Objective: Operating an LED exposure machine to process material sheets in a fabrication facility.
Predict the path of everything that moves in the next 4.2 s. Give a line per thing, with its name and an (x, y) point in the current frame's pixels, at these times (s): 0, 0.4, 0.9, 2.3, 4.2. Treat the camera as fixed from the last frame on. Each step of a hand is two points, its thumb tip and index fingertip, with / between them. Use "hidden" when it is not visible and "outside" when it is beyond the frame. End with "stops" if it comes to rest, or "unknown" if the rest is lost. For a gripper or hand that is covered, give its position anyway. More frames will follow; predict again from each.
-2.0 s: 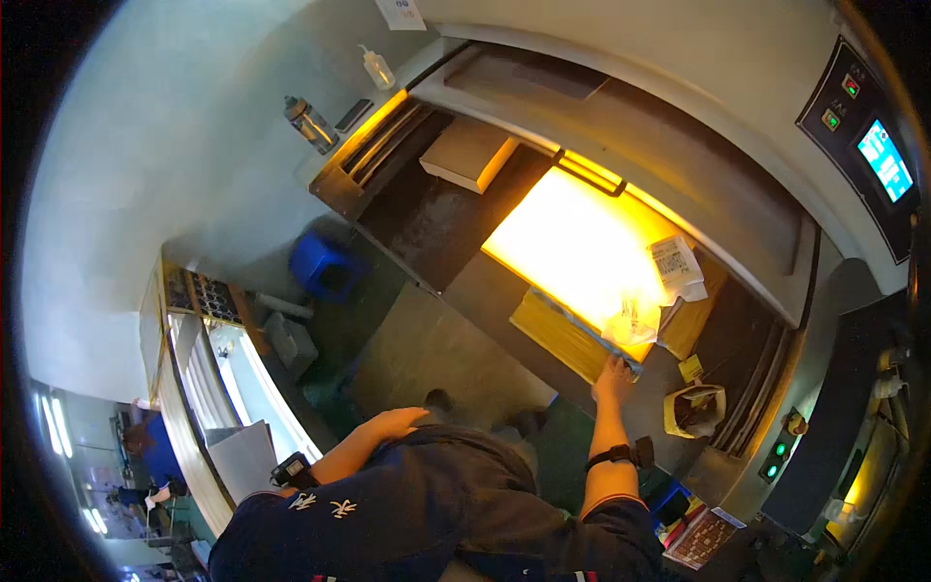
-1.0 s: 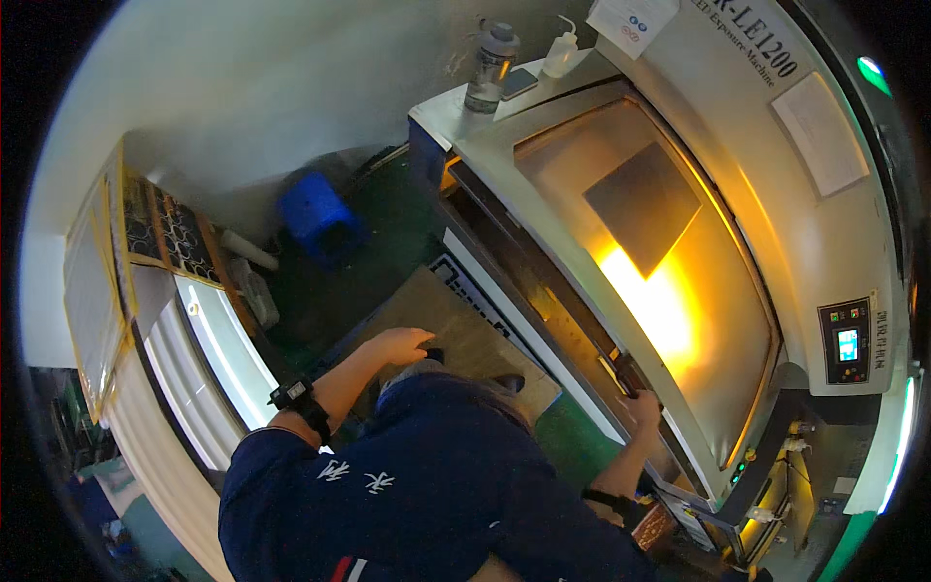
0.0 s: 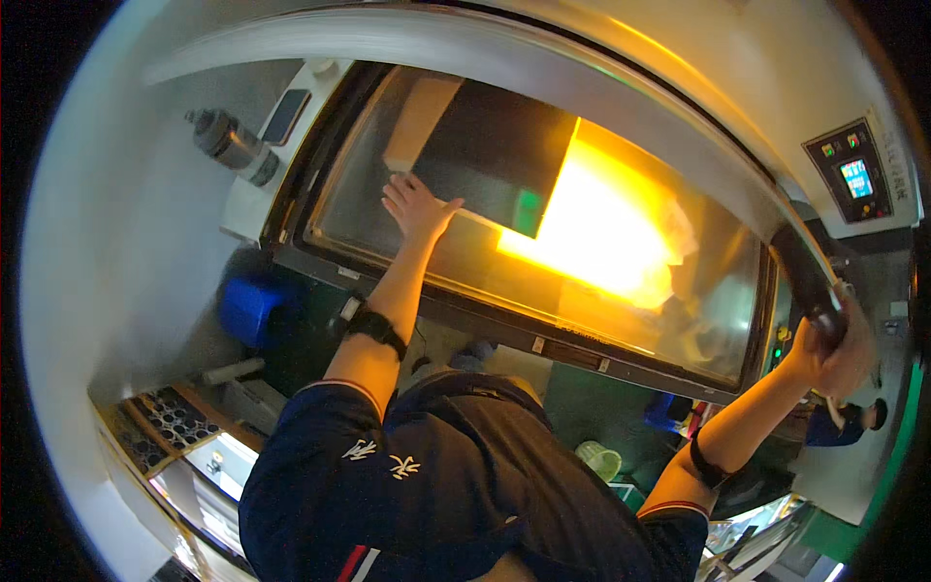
upper exposure frame lid with black handle: (582, 87) (628, 34) (482, 20) stops
dark rectangular sheet: (495, 154) (484, 144) (485, 150) outside hidden
left hand: (457, 201)/(406, 172) (408, 188)/(376, 161) (408, 188)/(405, 177) (432, 239)/(441, 203) (284, 238)/(288, 231)
right hand: (833, 285)/(847, 285) (862, 226)/(886, 227) (565, 252)/(576, 254) (363, 530)/(361, 515) (418, 250)/(427, 242)

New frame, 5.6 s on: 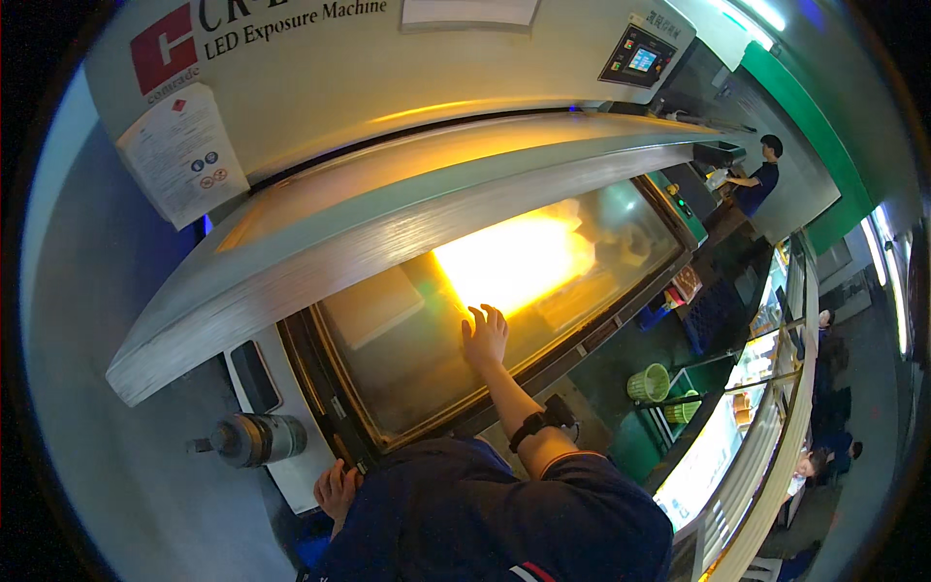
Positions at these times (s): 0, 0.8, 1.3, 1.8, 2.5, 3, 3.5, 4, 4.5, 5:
upper exposure frame lid with black handle: (444, 189) (444, 189) (444, 189) (444, 189) (444, 189) (444, 189) (444, 189) (568, 109) (555, 123) (532, 172)
left hand: (352, 470)/(352, 470) (352, 472)/(351, 468) (352, 471)/(348, 466) (348, 473)/(347, 467) (364, 466)/(346, 447) (563, 390)/(561, 368) (671, 193)/(661, 157) (719, 160)/(720, 140) (702, 154)/(692, 176) (628, 269)/(630, 289)

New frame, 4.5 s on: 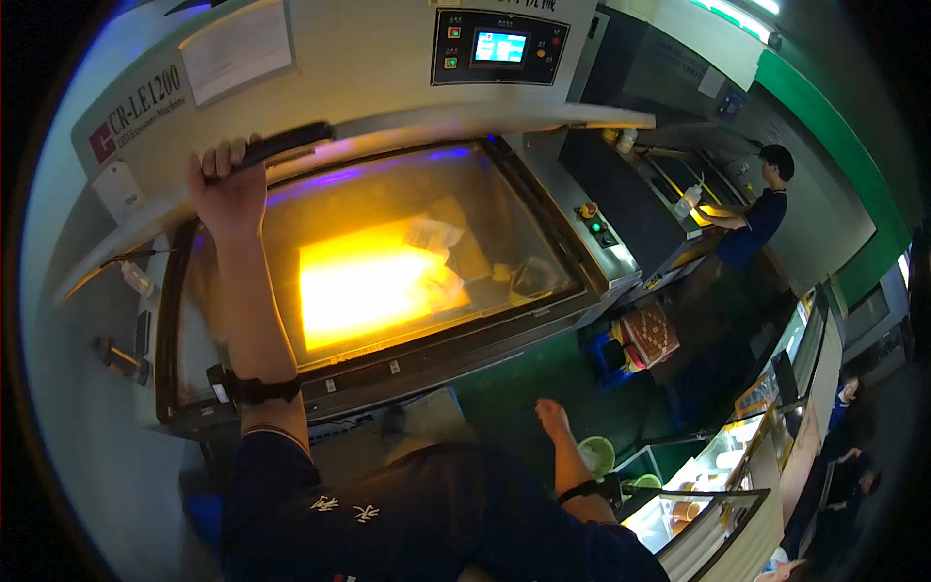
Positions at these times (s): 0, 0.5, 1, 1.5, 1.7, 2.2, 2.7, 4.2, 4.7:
upper exposure frame lid with black handle: (335, 145) (366, 199) (357, 265) (384, 270) (375, 258) (446, 169) (328, 157) (337, 221) (349, 274)
pale gray sheet with sparse markings: hidden hidden hidden (798, 564) (798, 564) (798, 564) (731, 553) hidden (376, 222)
left hand: (196, 154)/(206, 177) (232, 284)/(240, 306) (281, 364)/(292, 378) (303, 382)/(313, 382) (279, 366)/(292, 365) (326, 250)/(356, 244) (209, 151)/(237, 124) (204, 263)/(233, 288) (313, 410)/(337, 412)
right hand: (540, 405)/(538, 403) (539, 516)/(533, 513) (539, 471)/(537, 470) (537, 489)/(538, 490) (562, 446)/(562, 447) (669, 476)/(696, 459) (701, 566)/(713, 558) (395, 326)/(393, 314) (423, 298)/(415, 279)

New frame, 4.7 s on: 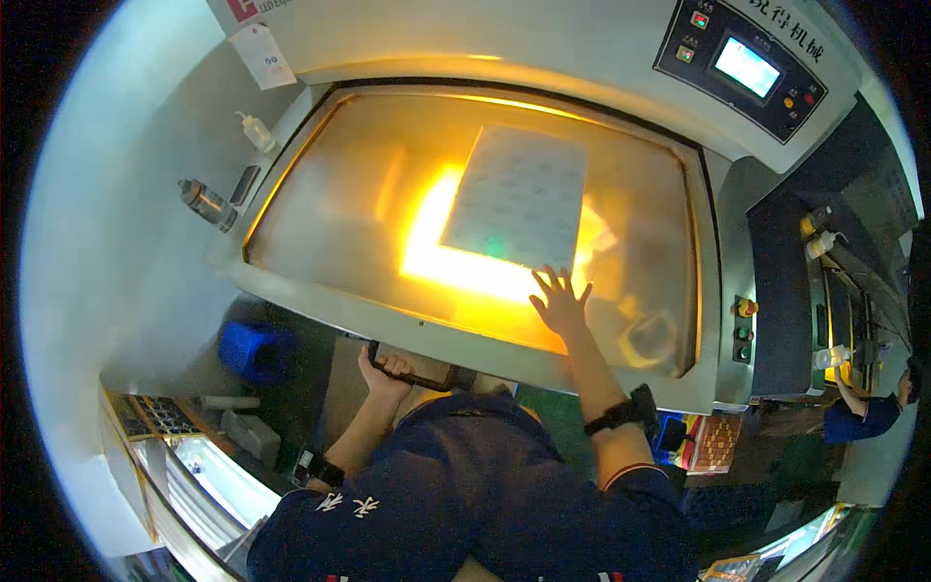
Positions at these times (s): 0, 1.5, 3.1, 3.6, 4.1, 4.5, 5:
upper exposure frame lid with black handle: (473, 226) (507, 216) stops
yellow and blue hand cleaning roller: hidden hidden (520, 165) (521, 145) (539, 261) (566, 135) (514, 326)
left hand: (360, 348)/(380, 364) (361, 442)/(360, 432) (464, 159)/(489, 148) (468, 140)/(491, 127) (472, 259)/(501, 233) (516, 126)/(535, 116) (449, 310)/(482, 282)
right hand: (529, 302)/(532, 277) (531, 385)/(536, 367) (576, 179)/(556, 160) (568, 161)/(555, 139) (601, 292)/(585, 266) (617, 152)/(598, 133) (572, 314)/(578, 283)

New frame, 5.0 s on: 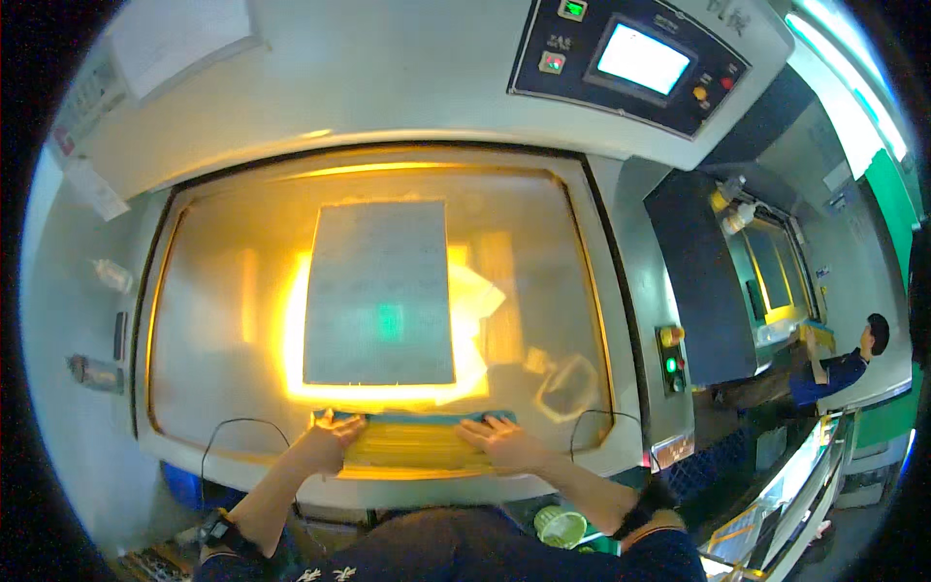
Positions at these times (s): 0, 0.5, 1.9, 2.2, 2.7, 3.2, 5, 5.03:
yellow and blue hand cleaning roller: (415, 444) (430, 433) (397, 191) (411, 360) (435, 444) (413, 489) hidden hidden
left hand: (344, 439)/(367, 401) (354, 474)/(367, 440) (332, 211)/(341, 184) (327, 395)/(355, 359) (383, 485)/(381, 447) (385, 524)/(388, 489) (190, 459)/(180, 418) (178, 457)/(171, 416)
right hand: (472, 416)/(470, 378) (638, 386)/(674, 371) (661, 381)/(684, 372) (664, 382)/(689, 377) (555, 416)/(581, 376) (465, 475)/(438, 466) (311, 509)/(331, 506) (297, 512)/(318, 508)

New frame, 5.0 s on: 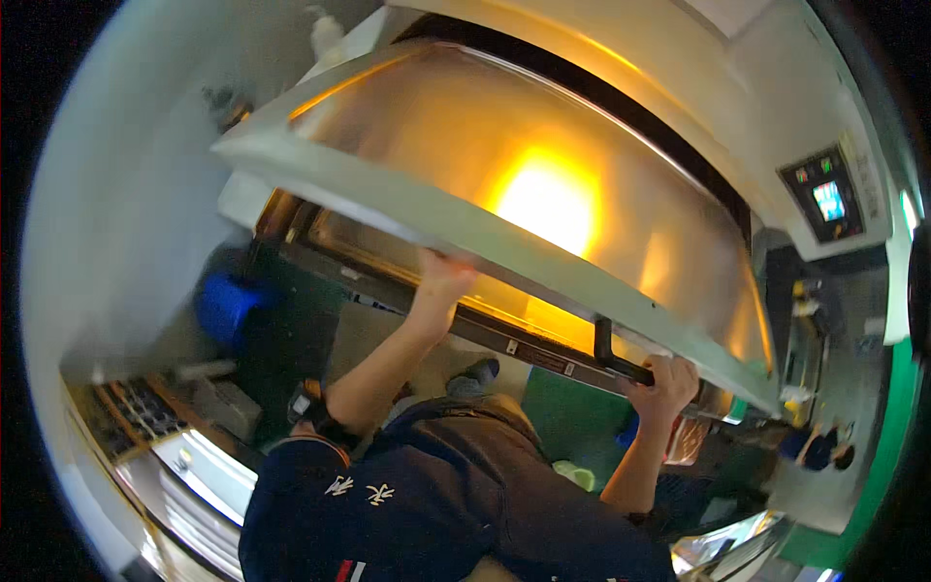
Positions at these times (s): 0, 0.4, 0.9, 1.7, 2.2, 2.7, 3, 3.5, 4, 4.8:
lower exposure frame lid with black handle: (538, 204) (717, 217) (758, 199) (680, 169) stops
gray sheet with dense grid pattern: hidden hidden (659, 303) (591, 291) (642, 417) outside outside outside outside hidden
left hand: (473, 277)/(458, 225) (425, 130)/(452, 101) (434, 42)/(456, 25) (455, 282)/(462, 244) (438, 277)/(452, 250) (477, 371)/(506, 358) (458, 401)/(488, 389) (455, 289)/(467, 258) (440, 236)/(451, 212) (434, 234)/(439, 212)
right hand: (618, 368)/(650, 364) (681, 332)/(716, 319) (627, 319)/(641, 308) (593, 329)/(592, 342) (582, 458)/(576, 456) (519, 580)/(513, 572) outside/(545, 581) (510, 387)/(517, 369) (364, 291)/(380, 268) (404, 297)/(397, 283)

